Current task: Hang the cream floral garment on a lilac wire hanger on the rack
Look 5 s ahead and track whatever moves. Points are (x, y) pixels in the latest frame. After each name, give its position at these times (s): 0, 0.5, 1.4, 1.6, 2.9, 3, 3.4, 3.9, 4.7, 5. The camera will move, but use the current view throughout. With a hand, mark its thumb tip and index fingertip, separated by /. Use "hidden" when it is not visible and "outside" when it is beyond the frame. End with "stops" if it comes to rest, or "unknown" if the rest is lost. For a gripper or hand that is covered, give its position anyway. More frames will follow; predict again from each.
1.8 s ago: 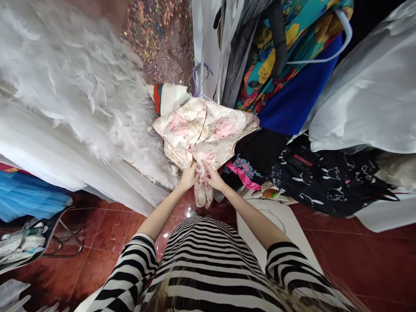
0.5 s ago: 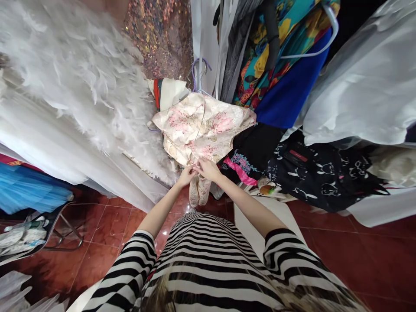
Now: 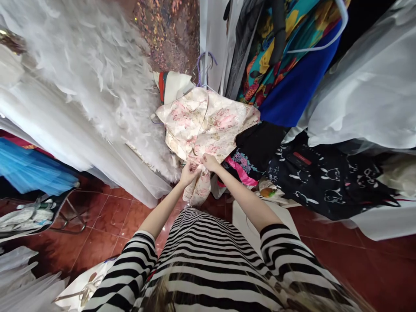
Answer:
left hand: (201, 171)/(196, 168) (198, 177)/(195, 179) (193, 180)/(188, 183) (192, 180)/(188, 183) (193, 177)/(189, 179) (193, 177)/(189, 179) (191, 173)/(189, 175) (193, 171)/(188, 177) (189, 168)/(185, 173) (188, 174)/(183, 178)
right hand: (197, 160)/(199, 163) (191, 158)/(192, 155) (190, 175)/(189, 176) (191, 174)/(189, 176) (195, 172)/(188, 171) (196, 172)/(190, 172) (190, 169)/(187, 168) (194, 170)/(189, 170) (189, 167)/(187, 166) (194, 159)/(192, 157)

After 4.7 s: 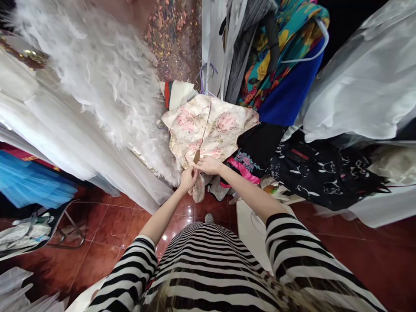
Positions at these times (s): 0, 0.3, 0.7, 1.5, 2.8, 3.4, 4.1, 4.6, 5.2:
left hand: (197, 169)/(193, 174) (196, 175)/(192, 180) (194, 165)/(192, 166) (193, 163)/(189, 165) (200, 160)/(196, 161) (199, 136)/(198, 138) (200, 128)/(197, 131) (200, 125)/(197, 129) (201, 118)/(199, 121)
right hand: (197, 168)/(194, 168) (202, 161)/(199, 159) (194, 164)/(193, 165) (191, 162)/(190, 162) (204, 134)/(202, 135) (198, 131)/(197, 133) (199, 115)/(197, 118) (200, 111)/(199, 115) (201, 116)/(198, 118)

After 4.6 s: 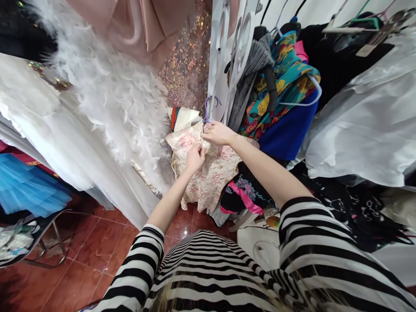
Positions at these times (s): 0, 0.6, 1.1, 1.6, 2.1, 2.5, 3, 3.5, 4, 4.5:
left hand: (203, 149)/(199, 153) (204, 142)/(202, 146) (206, 148)/(204, 150) (207, 146)/(206, 149) (207, 144)/(207, 144) (207, 144)/(207, 145) (208, 143)/(209, 145) (208, 147)/(207, 150) (184, 138)/(185, 135) (180, 135)/(181, 140)
right hand: (203, 137)/(202, 139) (204, 141)/(201, 142) (203, 144)/(202, 144) (206, 137)/(205, 136) (206, 139)/(205, 141) (210, 139)/(208, 140) (210, 138)/(207, 136) (214, 127)/(211, 125) (216, 125)/(213, 125) (222, 127)/(220, 126)

